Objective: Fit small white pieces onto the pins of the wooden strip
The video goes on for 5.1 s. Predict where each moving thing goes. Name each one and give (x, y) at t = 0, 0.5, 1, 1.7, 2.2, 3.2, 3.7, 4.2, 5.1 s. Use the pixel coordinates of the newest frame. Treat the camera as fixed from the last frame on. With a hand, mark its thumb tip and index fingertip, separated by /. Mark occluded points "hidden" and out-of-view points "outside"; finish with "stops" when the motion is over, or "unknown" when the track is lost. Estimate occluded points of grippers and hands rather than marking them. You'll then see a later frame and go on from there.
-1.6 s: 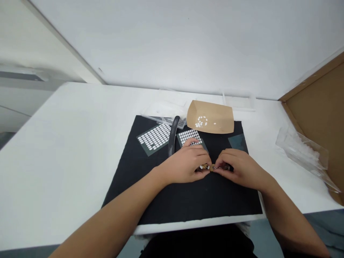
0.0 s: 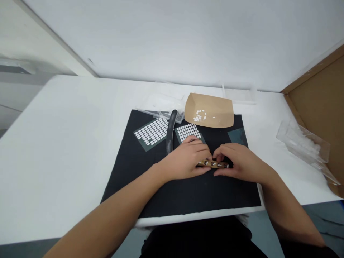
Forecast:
left hand: (210, 167)/(209, 163) (211, 167)/(211, 164) (211, 166)/(209, 163) (212, 167)/(209, 163) (213, 168)/(212, 164) (217, 166)/(215, 165) (215, 169)/(212, 163) (209, 159)/(207, 151) (201, 166)/(202, 164)
right hand: (215, 174)/(216, 160) (224, 166)/(220, 168) (226, 168)/(220, 171) (222, 167)/(220, 165) (222, 167)/(220, 166) (221, 167)/(219, 166) (223, 167)/(219, 166) (219, 167)/(217, 159) (215, 167)/(211, 162)

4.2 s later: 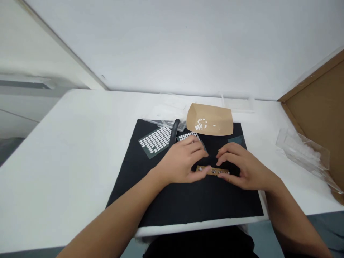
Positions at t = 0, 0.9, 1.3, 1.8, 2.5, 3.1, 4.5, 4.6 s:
wooden strip with metal pins: (213, 171) (213, 171) (214, 166) stops
small white piece: hidden (201, 169) (201, 166) (210, 159) (214, 167) (217, 173) (218, 161) (218, 161)
left hand: (210, 167)/(208, 159) (203, 174)/(203, 171) (203, 167)/(203, 167) (212, 163)/(216, 161) (214, 167)/(219, 165) (218, 175)/(222, 172) (214, 163)/(218, 163) (212, 162)/(217, 162)
right hand: (220, 175)/(218, 167) (216, 174)/(212, 169) (217, 169)/(213, 164) (215, 168)/(215, 163) (214, 168)/(210, 160) (215, 179)/(216, 177) (218, 161)/(220, 167) (218, 160)/(220, 168)

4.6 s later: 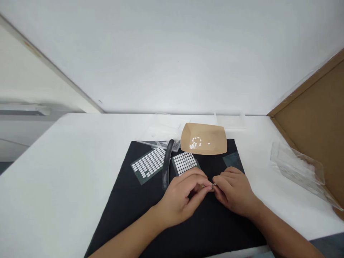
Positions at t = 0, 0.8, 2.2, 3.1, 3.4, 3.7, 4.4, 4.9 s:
small white piece: (213, 185) hidden hidden (210, 183) (211, 184) (210, 184) (208, 199) (211, 188)
left hand: (207, 187)/(212, 188) (208, 192)/(213, 191) (205, 184)/(207, 186) (210, 186)/(209, 185) (211, 188)/(210, 186) (208, 190)/(209, 188) (205, 196)/(207, 202) (208, 190)/(214, 192)
right hand: (214, 183)/(216, 191) (215, 190)/(212, 194) (214, 182)/(210, 184) (212, 186)/(212, 191) (213, 188)/(213, 193) (213, 187)/(211, 191) (211, 201)/(209, 202) (215, 188)/(215, 192)

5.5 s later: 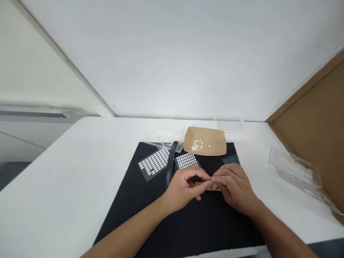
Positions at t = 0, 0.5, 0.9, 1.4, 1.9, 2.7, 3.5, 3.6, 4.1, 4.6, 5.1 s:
small white piece: (211, 179) (210, 180) (209, 183) (208, 185) (209, 182) (208, 182) (207, 184) (207, 184) (206, 185) (210, 182) (210, 182)
left hand: (212, 183)/(212, 183) (214, 184)/(209, 184) (213, 187)/(205, 186) (209, 190)/(202, 188) (212, 187)/(206, 187) (212, 185)/(204, 187) (209, 190)/(200, 186) (209, 190)/(201, 187) (211, 189)/(202, 187) (211, 184)/(209, 184) (212, 188)/(210, 182)

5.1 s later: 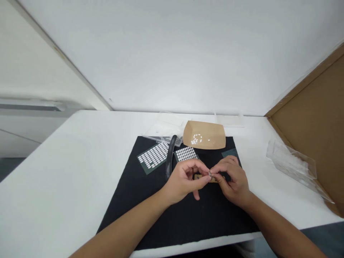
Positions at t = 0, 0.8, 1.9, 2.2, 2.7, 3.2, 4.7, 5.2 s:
left hand: (212, 179)/(209, 174) (211, 177)/(209, 173) (210, 172)/(209, 171) (207, 171)/(209, 171) stops

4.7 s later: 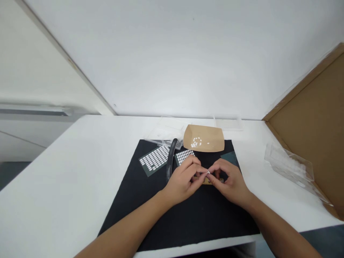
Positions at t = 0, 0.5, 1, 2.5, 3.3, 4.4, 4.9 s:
left hand: (204, 174)/(207, 173) (204, 174)/(208, 172) (205, 175)/(208, 172) (203, 170)/(205, 170) (183, 145)/(183, 144) (186, 151)/(186, 151) (194, 168)/(197, 163)

